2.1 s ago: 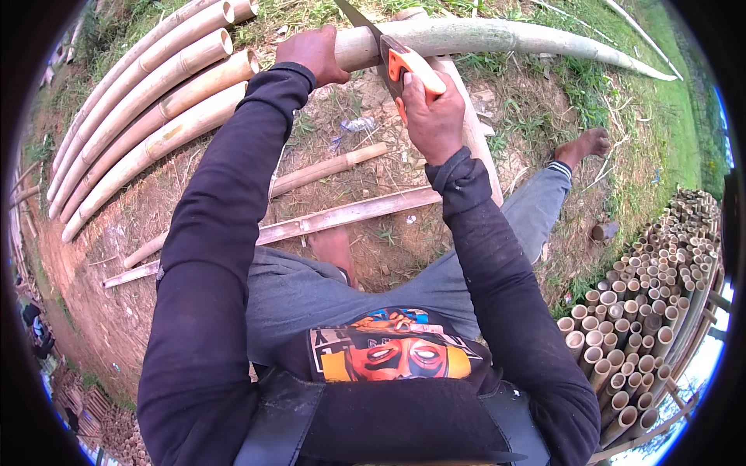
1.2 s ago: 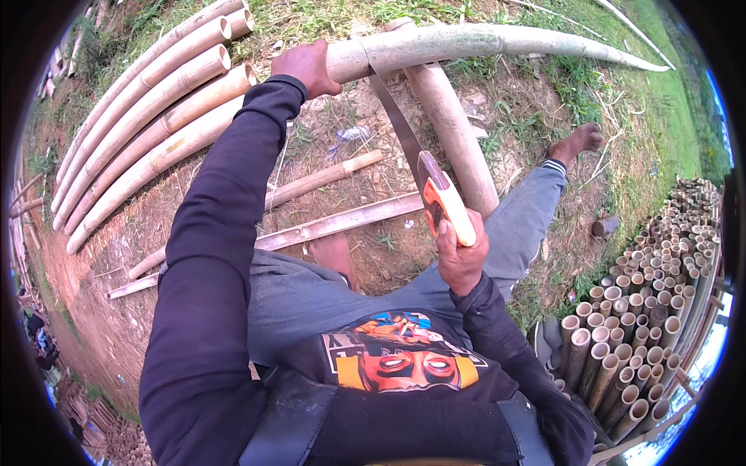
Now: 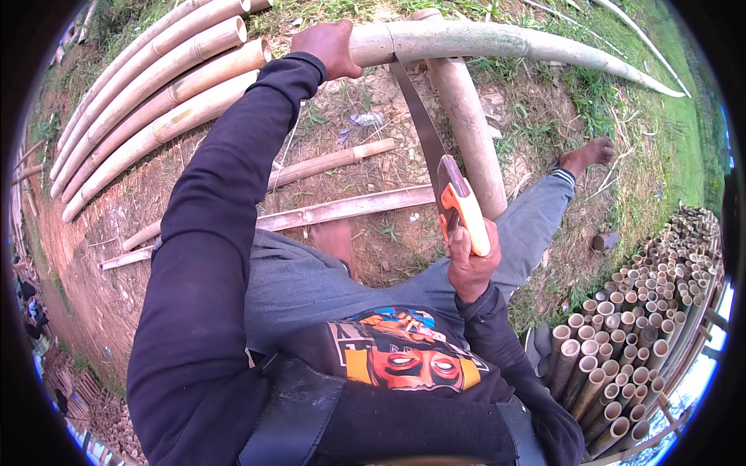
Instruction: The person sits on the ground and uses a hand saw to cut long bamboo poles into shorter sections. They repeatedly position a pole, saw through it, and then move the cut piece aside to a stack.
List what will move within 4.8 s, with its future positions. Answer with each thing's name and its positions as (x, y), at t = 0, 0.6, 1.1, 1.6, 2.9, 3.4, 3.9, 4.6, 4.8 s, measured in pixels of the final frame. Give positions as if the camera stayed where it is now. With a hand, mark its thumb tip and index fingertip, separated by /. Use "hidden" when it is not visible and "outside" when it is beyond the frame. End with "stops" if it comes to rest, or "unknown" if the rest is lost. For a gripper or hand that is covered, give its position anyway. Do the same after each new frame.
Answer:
hand saw with orange handle: (441, 163) (438, 159) (433, 151) (410, 85) (431, 159) (396, 42) (437, 162) (404, 73) (401, 121)
long greenish bamboo pole: (525, 43) (524, 43) (528, 43) (538, 44) (536, 39) (544, 42) (490, 40) (505, 42) (626, 67)
short bamboo offcut: (361, 45) (364, 46) (363, 45) (361, 45) (358, 47) (350, 48) (351, 46) (347, 53) (325, 47)
left hand: (354, 69)/(341, 37) (354, 71)/(342, 37) (352, 69)/(341, 36) (352, 71)/(341, 33) (353, 74)/(338, 39) (353, 75)/(337, 36) (349, 76)/(331, 30) (347, 80)/(331, 39) (328, 77)/(309, 41)
right hand: (452, 222)/(458, 213) (448, 214)/(456, 204) (445, 205)/(453, 195) (423, 137)/(433, 132) (436, 210)/(447, 202) (400, 78)/(422, 62) (438, 218)/(465, 187) (402, 117)/(423, 93) (398, 152)/(419, 126)

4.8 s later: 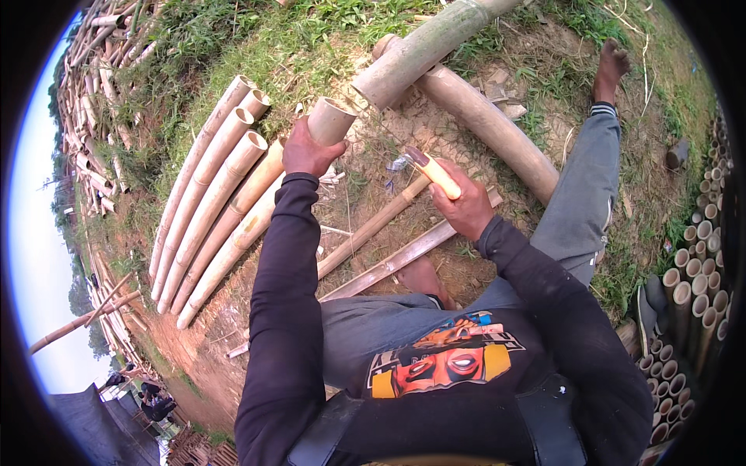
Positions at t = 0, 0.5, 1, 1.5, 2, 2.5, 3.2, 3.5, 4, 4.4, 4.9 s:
hand saw with orange handle: (417, 158) (432, 183) (426, 179) (430, 180) (436, 182) (431, 182) (430, 180) (430, 184) (429, 186) (437, 186) (437, 186)
long greenish bamboo pole: (449, 29) (449, 29) (449, 29) outside outside outside stops
short bamboo offcut: (328, 123) (230, 19) hidden hidden hidden hidden hidden hidden hidden hidden hidden
left hand: (345, 147)/(313, 125) (355, 278)/(357, 276) unknown
right hand: (429, 187)/(435, 154) (462, 257)/(454, 216) (475, 230)/(474, 202) (479, 227)/(478, 208) (479, 228)/(477, 208) (486, 224)/(485, 209) (485, 222)/(486, 208) (490, 206)/(489, 195) (484, 194)/(479, 190) (541, 142)/(543, 128) (583, 156)/(589, 145)

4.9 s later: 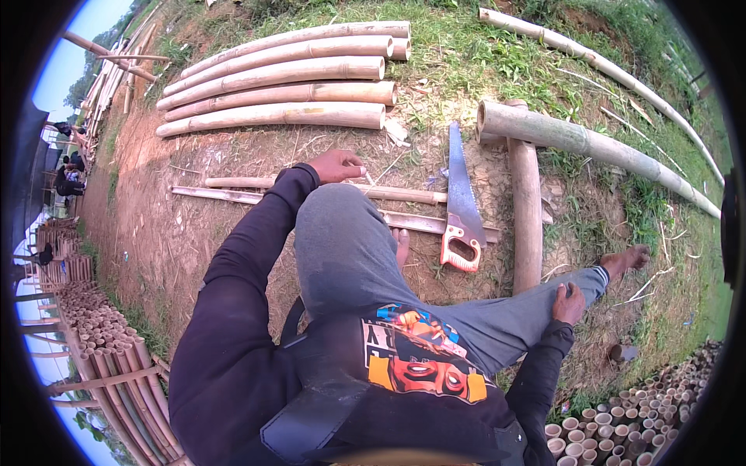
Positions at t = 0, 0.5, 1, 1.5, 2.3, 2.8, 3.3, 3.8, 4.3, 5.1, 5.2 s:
long greenish bamboo pole: (606, 149) (605, 146) (613, 135) (568, 155) (482, 98) (478, 91) (479, 120) (458, 105) (412, 141) (363, 128) (363, 128)
long split bamboo strip: (291, 203) (291, 203) (291, 203) (291, 203) (291, 203) (291, 203) (291, 203) (291, 203) (291, 203) (301, 222) (288, 225)
left hand: (364, 175)/(361, 169) (493, 113)/(478, 117) (491, 102)/(480, 94) (271, 160)/(292, 127) (247, 144)/(276, 113) (254, 125)/(272, 104) (272, 141)/(292, 130) (228, 135)/(244, 123) (199, 150)/(217, 153) (322, 228)/(327, 215) (313, 228)/(315, 219)
right hand: (562, 287)/(570, 285) (558, 287)/(567, 287) (559, 265)/(567, 269) (574, 150)/(555, 142) (508, 121)/(474, 104) (512, 215)/(543, 205) (522, 213)/(547, 218) (483, 123)/(468, 125) (377, 174)/(385, 174) (452, 243)/(458, 212) (441, 248)/(447, 221)

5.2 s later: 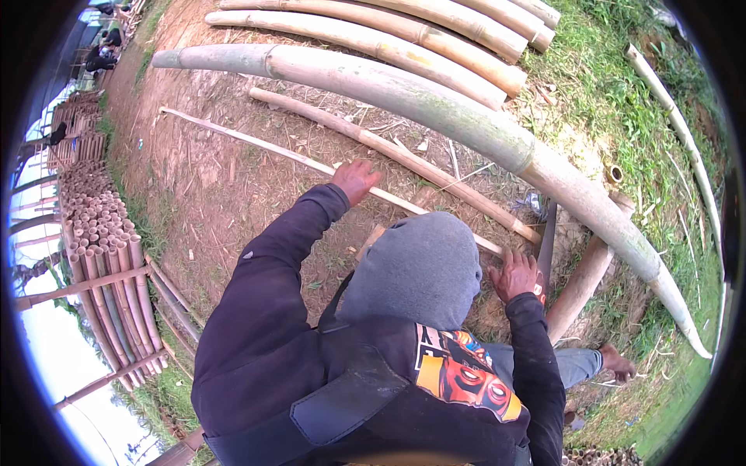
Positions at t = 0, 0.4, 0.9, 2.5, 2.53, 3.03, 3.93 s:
hand saw with orange handle: (547, 245) (547, 245) (547, 245) (547, 245) (547, 245) (515, 250) (577, 297)
long greenish bamboo pole: (507, 142) (507, 142) (507, 142) (507, 142) (507, 142) (575, 197) (574, 188)
long split bamboo strip: (338, 175) (275, 136) (312, 89) (436, 98) (437, 99) (449, 102) (422, 88)
left hand: (366, 190)/(373, 181) (324, 144)/(327, 143) (363, 94)/(367, 88) (499, 142)/(502, 116) (497, 143)/(501, 116) (489, 122)/(495, 95) (491, 114)/(494, 83)
right hand: (492, 271)/(509, 247) (480, 252)/(491, 227) (541, 225)/(559, 199) (521, 224)/(539, 203) (510, 245)/(527, 225) (488, 305)/(495, 296) (533, 339)/(555, 331)

